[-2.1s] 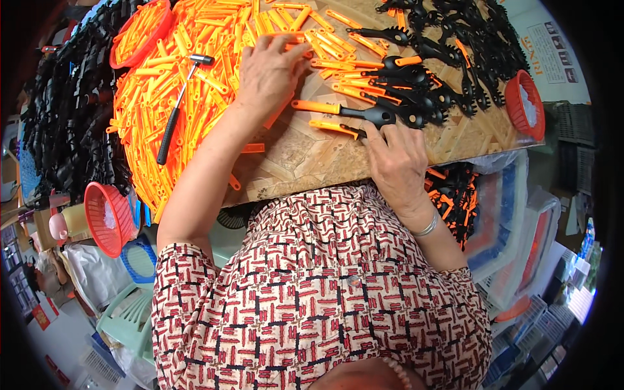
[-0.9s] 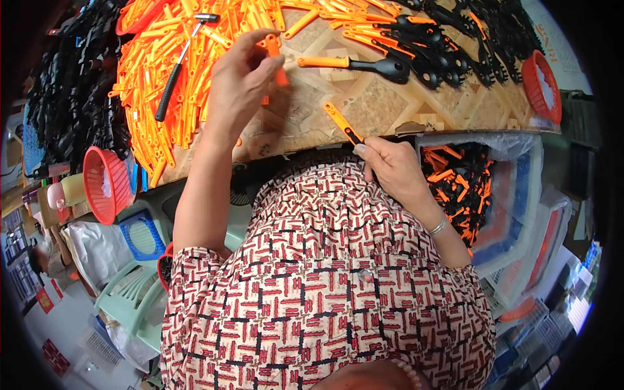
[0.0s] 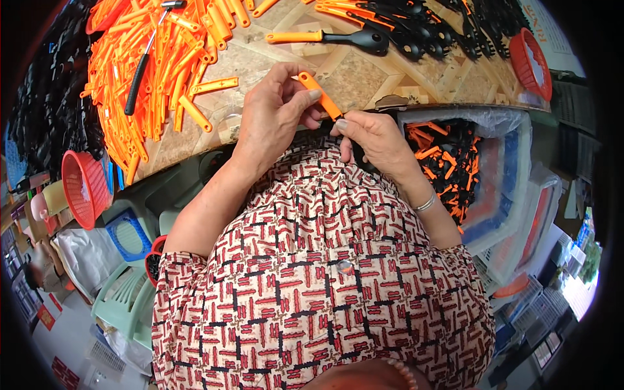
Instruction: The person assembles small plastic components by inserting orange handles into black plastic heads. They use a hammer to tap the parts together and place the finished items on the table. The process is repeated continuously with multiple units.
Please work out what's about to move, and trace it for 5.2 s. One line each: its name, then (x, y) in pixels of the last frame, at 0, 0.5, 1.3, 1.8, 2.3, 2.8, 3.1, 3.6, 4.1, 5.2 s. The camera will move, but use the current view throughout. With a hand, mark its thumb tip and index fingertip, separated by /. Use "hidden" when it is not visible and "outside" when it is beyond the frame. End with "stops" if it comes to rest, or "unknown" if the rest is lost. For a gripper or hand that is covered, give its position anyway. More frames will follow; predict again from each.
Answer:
small hammer with black grip: (147, 52) (147, 52) (134, 46) (262, 136) (252, 112) (240, 101) (215, 104) (178, 107) (215, 127) (287, 54)
black pasta spoon with orange handle: (340, 119) (344, 120) (347, 120) (344, 120) (339, 115) (339, 119) (430, 143) hidden hidden hidden
black pasta spoon with orange handle: (329, 38) (329, 38) (329, 38) (329, 38) (329, 38) (329, 38) (329, 38) (327, 40) (349, 121) (338, 121)
orange plastic handle half: (320, 96) (328, 95) (330, 93) (330, 93) (324, 90) (323, 94) (413, 130) hidden hidden hidden
orange plastic handle half: (195, 113) (195, 113) (195, 113) (195, 113) (195, 113) (195, 113) (195, 113) (195, 113) (193, 120) (316, 98)
left hand: (317, 90)/(310, 73) (315, 91)/(310, 71) (136, 60)/(123, 49) (252, 156)/(255, 130) (238, 144)/(235, 117) (225, 134)/(223, 105) (217, 137)/(207, 112) (185, 124)/(179, 120) (206, 135)/(215, 108) (318, 83)/(308, 74)
right hand: (338, 123)/(336, 139) (342, 114)/(341, 135) (345, 112)/(342, 133) (343, 113)/(337, 129) (340, 116)/(334, 129) (339, 117)/(333, 134) (431, 142)/(433, 149) (357, 45)/(348, 29) (371, 133)/(361, 122) (351, 127)/(338, 121)

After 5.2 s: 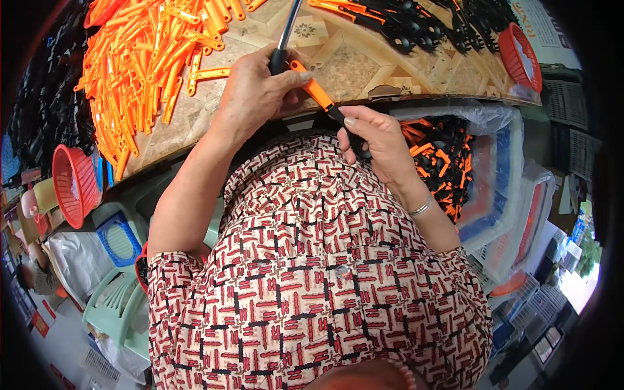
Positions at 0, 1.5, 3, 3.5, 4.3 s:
small hammer with black grip: (283, 45) (272, 87) (236, 58) (338, 56) (348, 58)
black pasta spoon with orange handle: hidden (362, 21) (344, 44) (346, 99) (343, 97)
orange plastic handle half: (213, 73) (213, 73) (239, 66) (330, 87) (334, 87)
left hand: (314, 73)/(304, 65) (248, 119)/(260, 87) (238, 78)/(236, 63) (323, 77)/(320, 68) (332, 77)/(327, 66)
right hand: (348, 119)/(333, 114) (333, 103)/(331, 124) (357, 51)/(360, 44) (358, 116)/(357, 99) (354, 115)/(347, 92)

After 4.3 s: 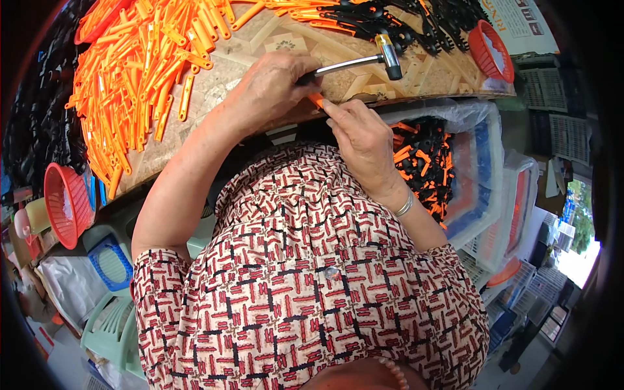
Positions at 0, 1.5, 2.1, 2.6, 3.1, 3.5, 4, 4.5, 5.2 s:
small hammer with black grip: (327, 70) (152, 98) (184, 84) (180, 70) (281, 62) (287, 72) (304, 71) (267, 97) (230, 82)
black pasta spoon with orange handle: (325, 107) (420, 132) hidden hidden hidden hidden hidden hidden hidden
black pasta spoon with orange handle: hidden hidden (349, 20) (334, 93) (325, 115) (324, 113) (325, 115) (331, 119) (337, 118)
orange plastic handle half: (315, 98) (402, 120) hidden hidden hidden hidden hidden hidden hidden
orange plastic handle half: hidden hidden hidden (207, 73) (300, 95) (303, 97) (309, 99) (313, 96) (315, 98)
left hand: (313, 89)/(308, 80) (158, 124)/(146, 99) (190, 97)/(177, 97) (200, 80)/(196, 83) (298, 84)/(293, 81) (297, 92)/(297, 86) (300, 89)/(295, 82) (257, 118)/(262, 92) (224, 108)/(231, 81)
right hand: (335, 124)/(327, 103) (425, 140)/(423, 127) (362, 24)/(363, 15) (355, 104)/(345, 92) (338, 125)/(327, 110) (340, 123)/(325, 109) (336, 126)/(325, 106) (339, 130)/(333, 110) (345, 132)/(338, 115)

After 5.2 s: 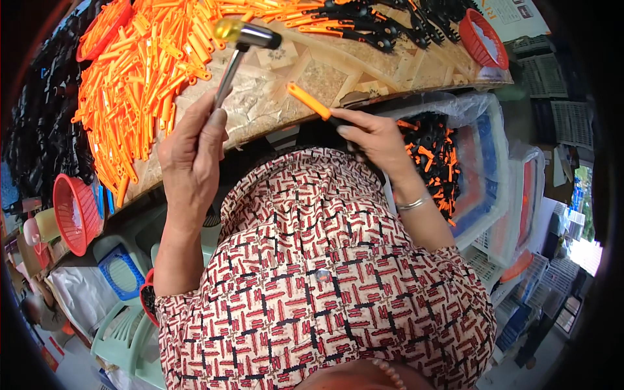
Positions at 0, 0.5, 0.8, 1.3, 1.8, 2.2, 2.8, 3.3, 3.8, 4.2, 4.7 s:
small hammer with black grip: (223, 90) (137, 104) (157, 98) (190, 60) (274, 77) (274, 82) (238, 102) (255, 94) (166, 106) (132, 127) (174, 89)
black pasta spoon with orange handle: hidden (360, 36) (335, 44) (323, 122) (318, 124) (317, 126) (316, 123) (321, 124) hidden hidden hidden
black pasta spoon with orange handle: hidden hidden hidden hidden hidden hidden hidden hidden hidden (329, 9) (328, 108)
orange plastic handle half: hidden hidden (171, 114) (211, 78) (301, 97) (298, 99) (298, 97) (303, 100) hidden hidden hidden
left hand: (219, 115)/(225, 89) (158, 106)/(157, 100) (163, 100)/(157, 88) (209, 68)/(204, 63) (298, 86)/(291, 79) (285, 91)/(279, 80) (228, 135)/(227, 94) (237, 118)/(240, 88) (189, 112)/(183, 98) (144, 124)/(142, 119) (179, 96)/(166, 89)
right hand: (341, 132)/(334, 116) (383, 46)/(385, 39) (345, 50)/(350, 42) (327, 137)/(326, 135) (317, 134)/(312, 132) (311, 115)/(314, 137) (311, 116)/(312, 133) (318, 120)/(321, 139) (393, 47)/(396, 45) (338, 7)/(334, 1) (335, 119)/(333, 115)

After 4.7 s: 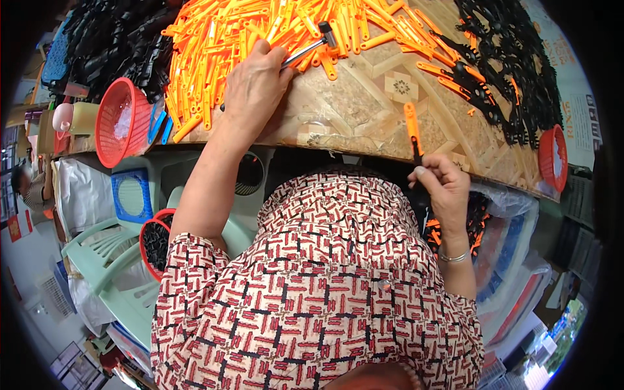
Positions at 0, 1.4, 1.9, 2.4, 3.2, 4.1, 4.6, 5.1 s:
small hammer with black grip: (290, 60) (400, 114) (390, 127) (373, 136) (344, 88) (379, 87) (382, 80) (448, 62)
black pasta spoon with orange handle: (417, 156) (402, 167) (402, 165) (403, 163) hidden hidden hidden hidden
black pasta spoon with orange handle: (470, 97) (470, 97) (470, 97) (470, 97) (469, 96) (416, 149) (420, 168) (414, 170)
orange plastic handle half: hidden (347, 81) (347, 81) (347, 81) (337, 88) (398, 122) hidden hidden
left hand: (291, 70)/(280, 56) (405, 129)/(397, 114) (364, 142)/(382, 119) (339, 145)/(365, 137) (328, 89)/(341, 82) (394, 104)/(390, 97) (390, 94)/(384, 86) (443, 72)/(438, 57)
right hand: (418, 168)/(418, 164) (403, 163)/(396, 168) (403, 156)/(395, 169) (404, 156)/(398, 167) (472, 106)/(471, 103) (413, 156)/(416, 142) (416, 171)/(420, 150) (411, 174)/(419, 150)

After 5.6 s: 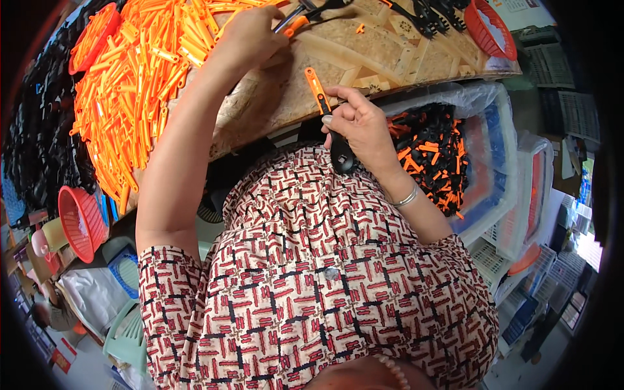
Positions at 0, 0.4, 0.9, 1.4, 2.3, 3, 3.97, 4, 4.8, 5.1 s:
small hammer with black grip: (281, 25) (255, 42) (214, 36) (152, 54) (286, 72) (295, 64) (281, 80) (285, 93) (188, 54) (170, 62)
black pasta spoon with orange handle: (327, 115) (324, 115) (324, 114) (322, 113) (328, 122) (330, 118) (330, 119) (330, 120) (397, 115) hidden
black pasta spoon with orange handle: (312, 15) (274, 19) (236, 25) (250, 39) stops
orange plastic handle half: (290, 32) (263, 57) (228, 91) (228, 91) (314, 102) (315, 98) (314, 90) (315, 92) (379, 94) hidden
left hand: (288, 31)/(278, 19) (267, 41)/(266, 43) (237, 33)/(226, 37) (175, 54)/(164, 53) (306, 77)/(304, 70) (310, 76)/(308, 71) (276, 99)/(283, 71) (276, 115)/(288, 82) (201, 57)/(204, 47) (188, 56)/(189, 47)
right hand: (326, 119)/(323, 93) (325, 118)/(321, 93) (324, 118)/(320, 92) (323, 118)/(320, 93) (325, 122)/(321, 102) (328, 116)/(323, 96) (328, 110)/(333, 106) (328, 111)/(333, 107) (397, 111)/(402, 110) (359, 37)/(352, 28)

